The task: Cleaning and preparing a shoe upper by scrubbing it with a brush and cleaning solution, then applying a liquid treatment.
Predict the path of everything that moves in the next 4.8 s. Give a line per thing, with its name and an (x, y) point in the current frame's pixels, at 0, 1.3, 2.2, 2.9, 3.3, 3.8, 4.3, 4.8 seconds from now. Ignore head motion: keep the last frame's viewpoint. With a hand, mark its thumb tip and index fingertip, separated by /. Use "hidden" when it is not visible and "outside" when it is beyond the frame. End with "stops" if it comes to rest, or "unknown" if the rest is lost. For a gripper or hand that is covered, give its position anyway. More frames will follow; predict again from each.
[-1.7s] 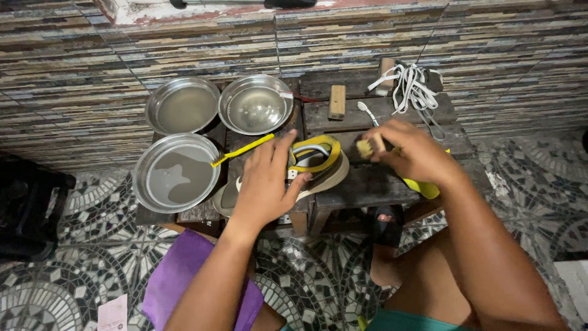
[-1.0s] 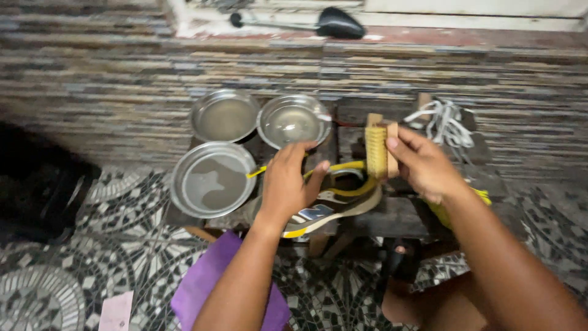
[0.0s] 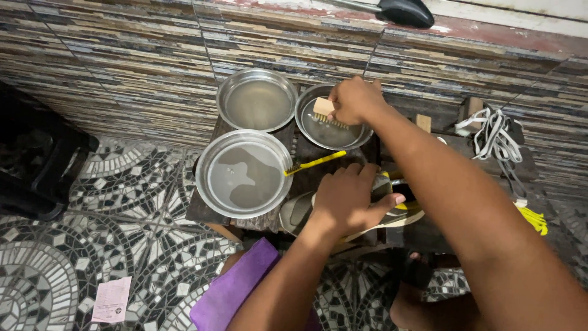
wooden scrub brush with yellow bristles: (328, 112) (346, 91) (351, 100) (360, 99) (366, 89) (377, 64) (349, 95) (391, 92)
grey and yellow sneaker: (355, 210) (360, 207) (356, 213) (361, 210) (360, 211) (362, 210) (359, 208) (368, 212)
left hand: (397, 197)/(373, 172) (400, 196)/(373, 173) (403, 195)/(378, 170) (400, 194)/(378, 169) (402, 197)/(378, 171) (402, 195)/(377, 169) (402, 194)/(377, 168) (417, 206)/(411, 165)
right hand: (330, 113)/(332, 107) (347, 87)/(355, 87) (340, 108)/(360, 107) (365, 104)/(367, 88) (376, 100)/(369, 70) (383, 51)/(379, 53) (357, 94)/(364, 97) (392, 77)/(394, 85)

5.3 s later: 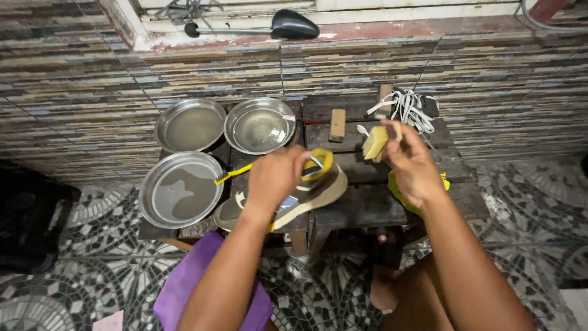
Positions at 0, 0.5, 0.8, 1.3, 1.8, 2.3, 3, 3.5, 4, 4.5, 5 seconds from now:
wooden scrub brush with yellow bristles: (379, 142) (370, 163) (349, 166) (347, 165) (341, 162) (343, 157) (345, 156) (339, 168) (317, 184) (349, 160) (306, 210)
left hand: (308, 156)/(303, 155) (302, 157)/(300, 170) (300, 162)/(311, 152) (303, 165)/(308, 153) (307, 166)/(310, 156) stops
right hand: (390, 140)/(386, 121) (374, 173)/(372, 146) (345, 179)/(345, 157) (338, 180)/(337, 163) (331, 187)/(324, 171) (331, 181)/(336, 179) (330, 195)/(334, 182) (335, 198)/(324, 182) (313, 209)/(302, 200) (334, 188)/(331, 173) (318, 202)/(307, 197)

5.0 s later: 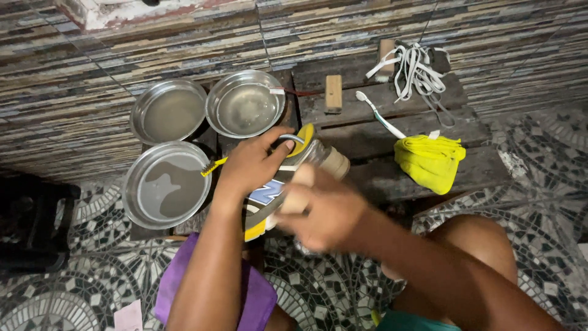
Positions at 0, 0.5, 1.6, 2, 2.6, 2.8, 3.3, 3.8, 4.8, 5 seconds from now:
wooden scrub brush with yellow bristles: (297, 193) (328, 131) (337, 110) (323, 129) (338, 116) (313, 137) (339, 121) (335, 134) (328, 124) (309, 155)
left hand: (290, 143)/(296, 134) (291, 142)/(296, 132) (285, 144)/(295, 132) (286, 144)/(296, 132) (284, 145)/(294, 131) (284, 146)/(294, 133) (282, 147)/(294, 133) (282, 149)/(293, 133) (276, 149)/(294, 133) (277, 151)/(296, 134)
right hand: (309, 184)/(297, 179) (324, 163)/(318, 145) (323, 137)/(312, 119) (321, 162)/(320, 141) (323, 146)/(327, 125) (313, 162)/(310, 146) (331, 142)/(326, 119) (331, 162)/(328, 147) (322, 154)/(322, 145) (309, 174)/(311, 164)

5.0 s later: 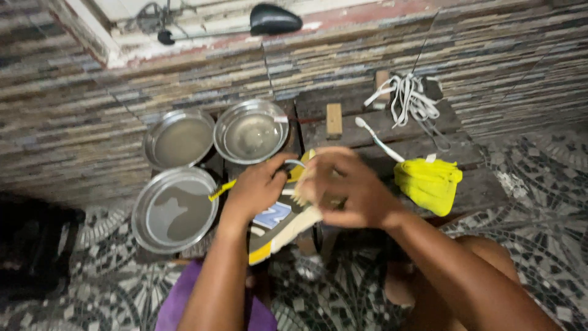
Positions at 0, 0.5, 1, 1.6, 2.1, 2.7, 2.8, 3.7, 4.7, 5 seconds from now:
wooden scrub brush with yellow bristles: (311, 179) (337, 134) (345, 151) (318, 193) (313, 188) (323, 175) (350, 153) (325, 166) (342, 150) (327, 169)
left hand: (281, 175)/(298, 159) (282, 175)/(296, 158) (279, 177)/(302, 161) (285, 173)/(300, 158) (288, 169)/(270, 173) (308, 209)/(266, 166) (308, 211)/(266, 166) (313, 219)/(264, 167) stops
right hand: (312, 197)/(314, 188) (323, 158)/(322, 138) (335, 172)/(330, 153) (317, 217)/(311, 206) (314, 209)/(303, 193) (321, 193)/(312, 175) (335, 175)/(331, 157) (323, 181)/(319, 159) (332, 164)/(330, 142) (328, 190)/(318, 174)

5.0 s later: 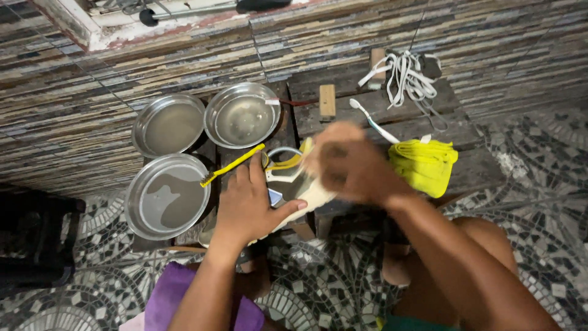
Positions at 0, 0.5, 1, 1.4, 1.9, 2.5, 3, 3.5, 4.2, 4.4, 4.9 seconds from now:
wooden scrub brush with yellow bristles: (319, 152) (334, 141) (294, 189) (297, 191) (332, 148) (322, 166) (337, 141) (325, 133) (330, 131) (296, 178) (308, 157)
right hand: (320, 174)/(310, 157) (320, 172)/(315, 155) (325, 166)/(324, 152) (302, 214)/(291, 191) (326, 168)/(320, 151) (324, 185)/(314, 157) (336, 157)/(330, 133) (323, 147)/(316, 124) (324, 142)/(320, 121) (291, 201)/(289, 187) (303, 184)/(298, 167)

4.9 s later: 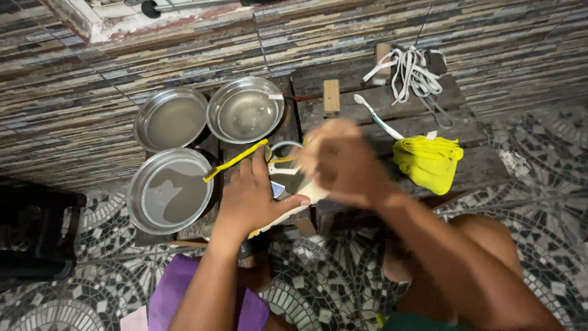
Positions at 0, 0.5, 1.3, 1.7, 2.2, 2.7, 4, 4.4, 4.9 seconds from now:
wooden scrub brush with yellow bristles: (313, 154) (342, 137) (337, 139) (343, 138) (344, 142) (334, 123) (391, 119) (386, 123) (379, 120)
grey and yellow sneaker: (281, 188) (284, 188) (283, 189) (283, 191) (282, 191) (284, 189) (300, 196) (325, 206) (326, 200)
left hand: (307, 200)/(261, 148) (309, 202)/(261, 147) (307, 208)/(261, 145) (309, 210)/(262, 146) (308, 209)/(263, 151) (311, 211)/(266, 150) (301, 227)/(278, 145) (345, 268)/(305, 146) (345, 253)/(316, 147)
right hand: (308, 182)/(303, 164) (330, 169)/(324, 145) (322, 173)/(316, 150) (340, 154)/(334, 127) (338, 150)/(336, 126) (335, 134)/(332, 108) (417, 132)/(412, 99) (413, 133)/(414, 100) (405, 129)/(403, 97)

